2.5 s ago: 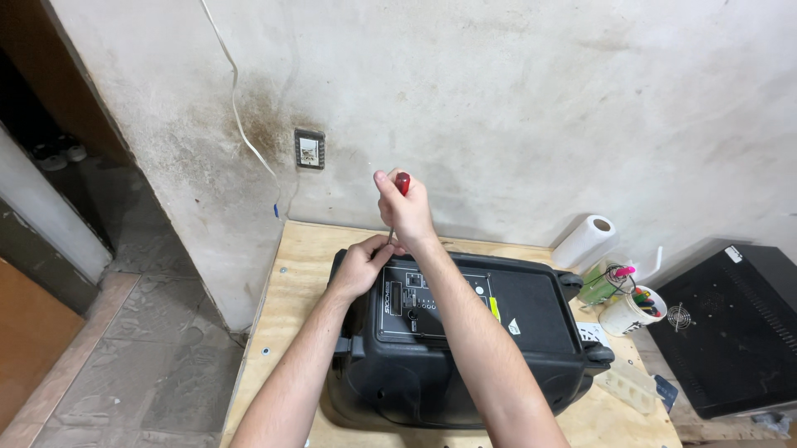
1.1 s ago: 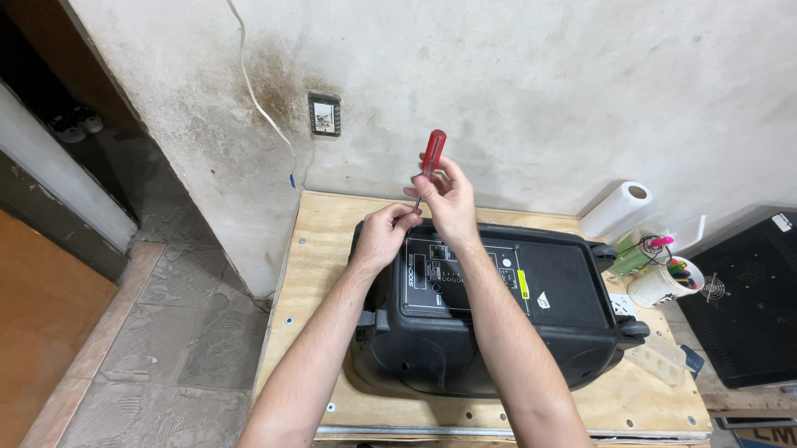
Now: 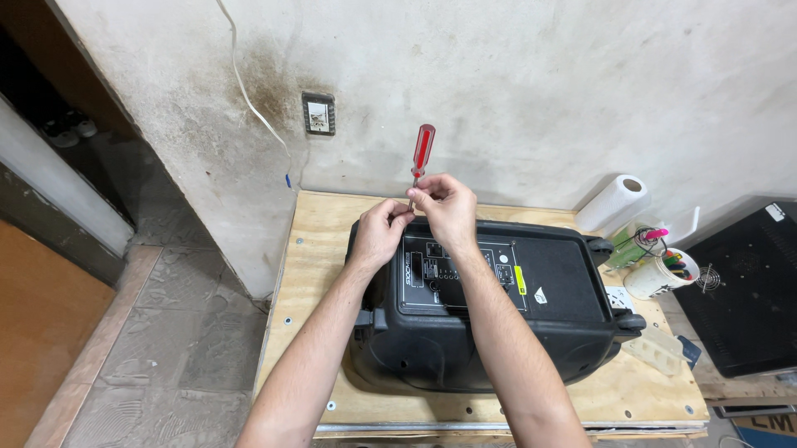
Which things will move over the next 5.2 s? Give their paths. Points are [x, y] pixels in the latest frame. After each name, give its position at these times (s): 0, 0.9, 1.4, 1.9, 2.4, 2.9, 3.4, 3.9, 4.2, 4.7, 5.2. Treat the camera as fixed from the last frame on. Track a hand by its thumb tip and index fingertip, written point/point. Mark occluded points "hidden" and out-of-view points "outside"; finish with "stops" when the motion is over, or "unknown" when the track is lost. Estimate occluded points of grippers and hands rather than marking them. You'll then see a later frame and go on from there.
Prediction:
right hand: [408, 193]/[419, 184] [416, 118]/[405, 123] [420, 148]/[427, 126] [408, 157]/[421, 131] [413, 159]/[427, 133] [424, 153]/[427, 123] [414, 154]/[420, 122] [412, 150]/[418, 126] [419, 153]/[422, 130] [411, 152]/[421, 127] [429, 152]/[427, 122]

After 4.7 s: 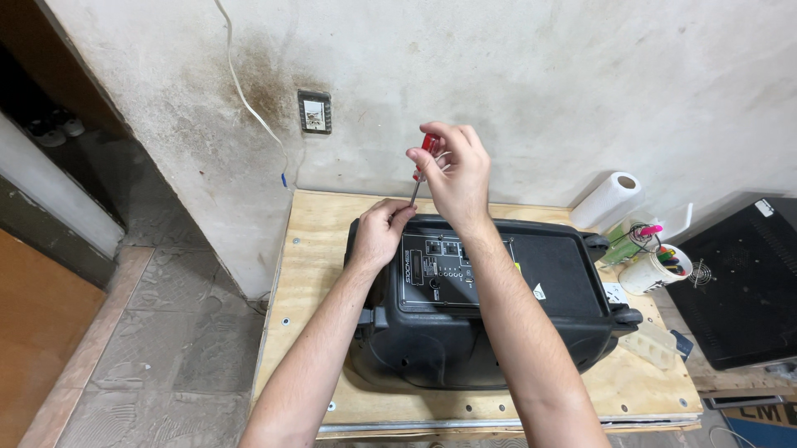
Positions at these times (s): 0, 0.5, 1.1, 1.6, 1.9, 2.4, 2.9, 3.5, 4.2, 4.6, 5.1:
red-handled screwdriver: [420, 172] [421, 170] [428, 172] [423, 167] [434, 175] [498, 190] [523, 211] [515, 213] [526, 213] [537, 219] [570, 239]
black portable trolley speaker: [479, 302] [479, 302] [479, 302] [479, 302] [479, 302] [479, 303] [480, 298] [495, 302] [507, 305] [490, 300] [490, 300]
left hand: [413, 209]/[414, 205] [414, 212]/[414, 207] [418, 216]/[414, 209] [415, 214]/[412, 208] [419, 217]/[413, 209] [408, 240]/[409, 233] [406, 237]/[407, 232] [433, 239]/[429, 232] [445, 233]/[445, 231] [462, 245]/[465, 244] [490, 243]/[489, 241]
right hand: [412, 149]/[422, 124] [430, 149]/[428, 119] [421, 149]/[435, 122] [434, 152]/[438, 119] [411, 165]/[427, 140] [489, 158]/[490, 154] [543, 174]/[526, 178] [535, 174]/[519, 182] [548, 173]/[533, 182] [567, 179]/[551, 186] [602, 206]/[585, 211]

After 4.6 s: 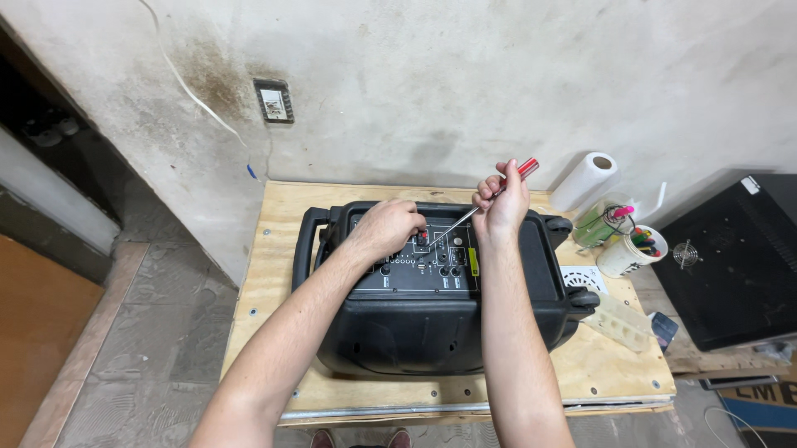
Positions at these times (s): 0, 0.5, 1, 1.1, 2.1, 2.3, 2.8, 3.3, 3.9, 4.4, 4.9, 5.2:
red-handled screwdriver: [488, 199] [525, 219] [522, 226] [522, 225] [526, 225] [528, 227] [520, 227] [519, 241] [518, 242] [517, 240] [514, 238] [511, 236]
left hand: [417, 229]/[421, 227] [446, 226]/[445, 224] [476, 222]/[469, 217] [471, 229]/[464, 222] [495, 265]/[504, 266] [495, 265]/[505, 265] [493, 273]/[499, 274] [494, 280]/[496, 276] [499, 281]/[503, 272] [498, 282]/[498, 274] [496, 284]/[489, 278] [496, 285]/[491, 276]
right hand: [515, 157]/[501, 165] [555, 184]/[539, 189] [554, 187]/[537, 194] [553, 187]/[536, 193] [532, 190]/[522, 197] [534, 190]/[523, 197] [545, 188]/[534, 172] [526, 198]/[528, 196] [548, 214]/[534, 194] [563, 207]/[530, 189] [546, 215]/[520, 201] [550, 209]/[519, 197]

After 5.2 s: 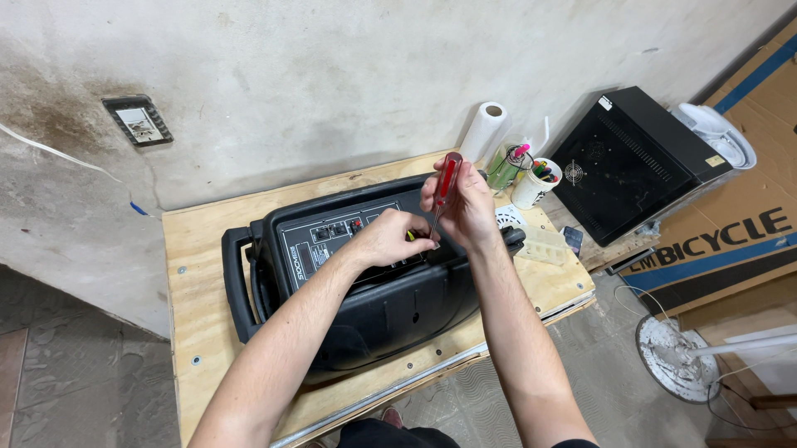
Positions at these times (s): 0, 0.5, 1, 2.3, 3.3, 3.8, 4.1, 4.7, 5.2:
red-handled screwdriver: [440, 202] [438, 198] [439, 198] [468, 183] [403, 198] [400, 201] [402, 203] [406, 205] [400, 213]
left hand: [438, 250]/[432, 244] [437, 248]/[429, 242] [441, 247]/[425, 241] [439, 253]/[424, 246] [398, 244]/[393, 239] [401, 249]/[392, 245] [403, 257]/[394, 249] [402, 243]/[403, 244] [400, 242]/[402, 244]
right hand: [467, 168]/[437, 163] [457, 175]/[433, 160] [459, 181]/[433, 165] [493, 153]/[467, 143] [422, 167]/[390, 165] [429, 159]/[388, 166] [421, 160]/[389, 169] [416, 158]/[406, 175] [430, 173]/[391, 163]

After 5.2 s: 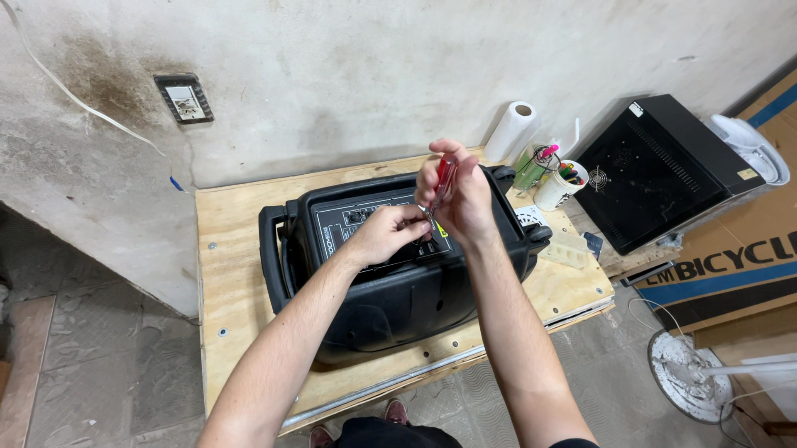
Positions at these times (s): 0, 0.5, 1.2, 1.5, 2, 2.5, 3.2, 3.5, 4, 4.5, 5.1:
red-handled screwdriver: [437, 197] [435, 201] [431, 201] [432, 198] [433, 204] [441, 194] [432, 198] [427, 195] [428, 197] [445, 174] [410, 184]
left hand: [431, 227]/[433, 229] [429, 232]/[424, 232] [430, 237]/[427, 232] [435, 237]/[427, 232] [436, 245]/[422, 238] [429, 243]/[424, 238] [432, 247]/[424, 242] [432, 248]/[423, 239] [431, 266]/[420, 249] [428, 259]/[418, 252] [379, 268]/[393, 245]
right hand: [471, 158]/[431, 148] [462, 174]/[434, 167] [454, 185]/[426, 158] [453, 178]/[426, 157] [451, 176]/[421, 159] [462, 174]/[426, 158] [449, 182]/[424, 172] [438, 181]/[420, 172] [440, 180]/[425, 172] [454, 167]/[437, 156] [425, 167]/[411, 157]

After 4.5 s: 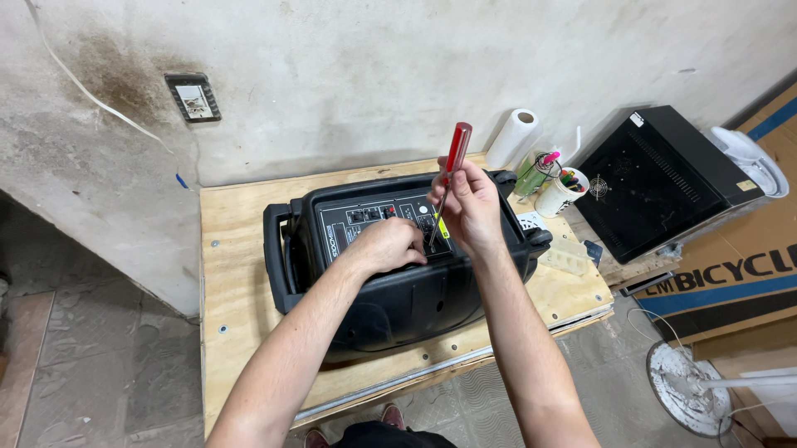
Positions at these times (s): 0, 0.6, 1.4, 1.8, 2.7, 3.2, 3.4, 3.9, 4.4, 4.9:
red-handled screwdriver: [447, 178] [412, 187] [394, 199] [389, 201] [388, 215] [392, 215] [389, 218] [388, 213] stops
left hand: [428, 263]/[418, 256] [380, 270]/[393, 248] [383, 251]/[391, 247] [382, 251]/[390, 248] [390, 252]/[387, 249] stops
right hand: [455, 171]/[439, 160] [428, 171]/[414, 161] [401, 186]/[389, 176] [396, 193]/[384, 183] [416, 169]/[384, 174] [421, 175]/[385, 168] [412, 179]/[379, 191] [413, 176]/[371, 183] [416, 191]/[385, 178] [402, 187]/[373, 177]

